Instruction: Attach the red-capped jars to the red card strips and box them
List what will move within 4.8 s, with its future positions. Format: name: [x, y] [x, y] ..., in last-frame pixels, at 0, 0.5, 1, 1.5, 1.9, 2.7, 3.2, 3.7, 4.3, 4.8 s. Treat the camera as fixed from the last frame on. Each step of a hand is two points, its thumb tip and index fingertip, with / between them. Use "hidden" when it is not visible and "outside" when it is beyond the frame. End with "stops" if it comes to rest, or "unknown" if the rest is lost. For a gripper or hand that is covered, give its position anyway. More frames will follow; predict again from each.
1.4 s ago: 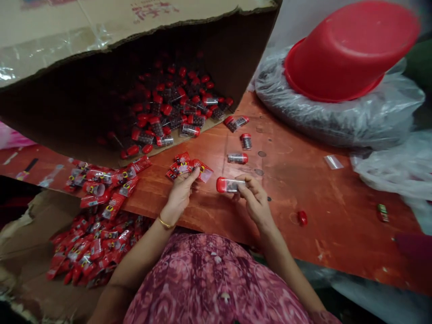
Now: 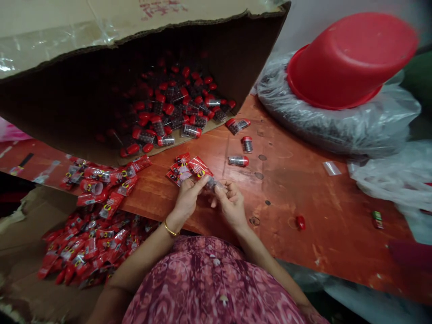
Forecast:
red printed sleeve: [200, 168] [189, 172] [142, 164] stops
red-capped jar: [209, 182] [193, 175] [142, 164] stops
red-capped jar: [238, 160] [238, 160] [233, 163] [231, 168] [234, 171] [234, 171] [232, 177] [225, 191] [223, 194] [222, 192]
red printed sleeve: hidden hidden [185, 171] [185, 171] [193, 165] [206, 170] [203, 169] [205, 175] stops
left hand: [212, 178]/[211, 182] [202, 180]/[201, 186] [146, 168]/[153, 172] [183, 164]/[181, 159] [191, 161]/[192, 156] [215, 170]/[209, 176] [205, 165]/[202, 172] [211, 171]/[209, 178] [206, 170]/[205, 180] [212, 180]/[208, 185]
right hand: [214, 185]/[216, 186] [197, 185]/[199, 182] [224, 169]/[227, 163] [217, 179]/[216, 172] [193, 163]/[190, 162] [216, 173]/[211, 180] [230, 182]/[227, 178] [222, 195]/[219, 192] [220, 199]/[220, 199] [219, 198]/[218, 197]

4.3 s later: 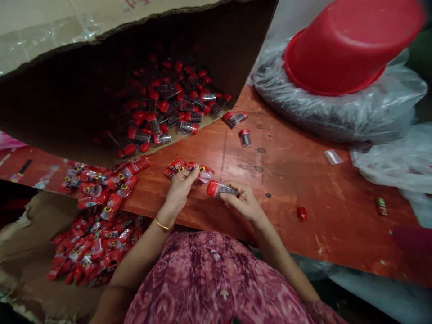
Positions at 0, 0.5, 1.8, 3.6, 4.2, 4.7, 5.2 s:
red-capped jar: [221, 190] [220, 188] [204, 178] hidden hidden hidden hidden
red printed sleeve: [202, 173] [203, 173] [193, 165] hidden hidden hidden hidden
red-capped jar: [245, 138] [245, 138] [245, 138] [245, 138] [245, 138] [245, 138] [226, 144]
pile of sleeved jars: [105, 189] [105, 189] [105, 189] [105, 189] [93, 195] [84, 193] hidden
left hand: [203, 167]/[204, 177] [210, 177]/[207, 181] [211, 170]/[210, 170] [85, 226]/[75, 224] [141, 176]/[138, 167] [133, 181]/[132, 172] [93, 208]/[80, 197]
right hand: [219, 195]/[219, 195] [218, 194]/[217, 193] [212, 185]/[209, 183] unknown

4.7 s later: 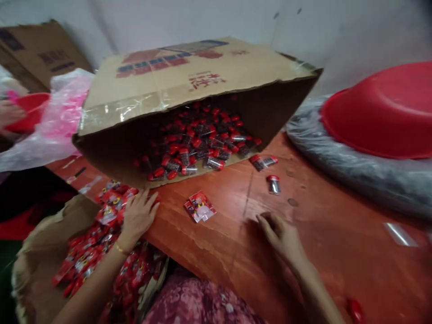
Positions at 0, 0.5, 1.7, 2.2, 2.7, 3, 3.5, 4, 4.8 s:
red-capped jar: [273, 184] [253, 185] hidden hidden hidden hidden hidden hidden hidden
stack of red printed sleeves: [200, 206] [200, 206] [200, 206] [208, 213] [201, 219] [201, 218] [195, 215] hidden hidden
bunch of red-capped jars: [209, 155] [209, 155] [226, 167] [234, 174] [247, 184] stops
red printed sleeve: hidden hidden hidden hidden hidden hidden [199, 213] [209, 204] [202, 214]
left hand: [156, 202]/[157, 194] [118, 221]/[112, 208] [228, 178]/[217, 158] [213, 211]/[213, 194] [204, 223]/[205, 209] [203, 219]/[206, 210] [198, 210]/[201, 200] [208, 206]/[209, 215] [205, 209]/[195, 203]
right hand: [260, 214]/[259, 217] [250, 182]/[253, 175] [230, 162]/[230, 155] unknown

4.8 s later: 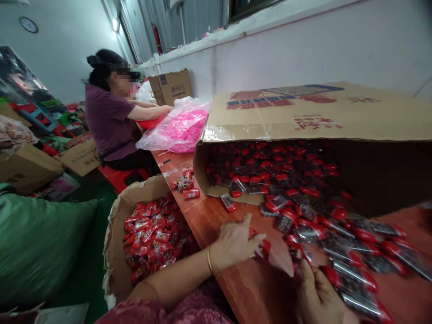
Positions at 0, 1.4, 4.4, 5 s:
red printed sleeve: [261, 245] [290, 264] [279, 252] [294, 260]
red-capped jar: hidden outside [295, 289] [306, 291]
left hand: [269, 243]/[253, 229] [301, 259]/[288, 262] [296, 263]/[299, 283] [304, 276]/[304, 274]

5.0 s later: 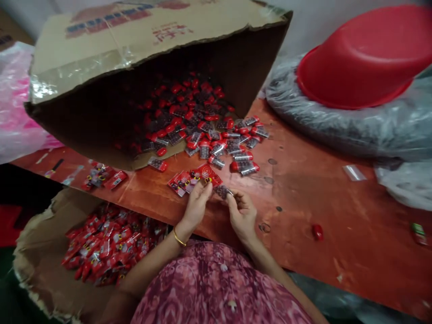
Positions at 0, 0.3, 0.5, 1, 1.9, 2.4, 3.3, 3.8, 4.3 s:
red printed sleeve: [208, 176] [222, 177] [223, 175] [217, 172] [219, 177] [215, 175] [221, 174] [223, 173] [220, 180]
red-capped jar: [221, 189] [234, 193] [234, 193] [230, 192] [231, 192] [228, 191] [229, 189] [229, 188] [231, 193]
left hand: [214, 183]/[217, 180] [225, 181]/[224, 183] [223, 176]/[221, 184] [219, 173]/[215, 179] [226, 181]/[221, 186] [226, 182]/[228, 186] [233, 182]/[230, 190] [227, 182]/[230, 197] [235, 185]/[234, 189]

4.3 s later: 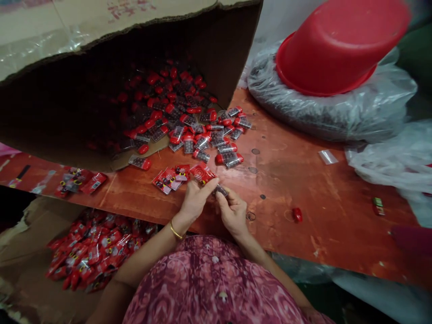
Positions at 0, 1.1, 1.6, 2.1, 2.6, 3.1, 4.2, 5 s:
red printed sleeve: [203, 175] [211, 178] [195, 181] hidden hidden hidden hidden hidden
red-capped jar: [215, 186] [215, 184] [195, 181] hidden hidden hidden hidden hidden
red printed sleeve: [182, 173] [182, 173] [182, 173] [182, 173] [182, 173] [186, 169] [188, 175] [197, 176]
red-capped jar: hidden hidden hidden [217, 165] [217, 166] [218, 167] [218, 171] [214, 191]
left hand: [217, 178]/[217, 183] [217, 171]/[218, 179] [201, 179]/[206, 186] [77, 225]/[63, 218] [176, 180]/[172, 170] [187, 173]/[187, 174] [191, 170]/[189, 176] [197, 173]/[198, 183]
right hand: [217, 192]/[213, 187] [220, 194]/[213, 189] [210, 192]/[214, 196] [222, 164]/[218, 157] [197, 175]/[204, 168] [195, 172]/[197, 175] [219, 175]/[220, 168] [215, 199]/[215, 185]

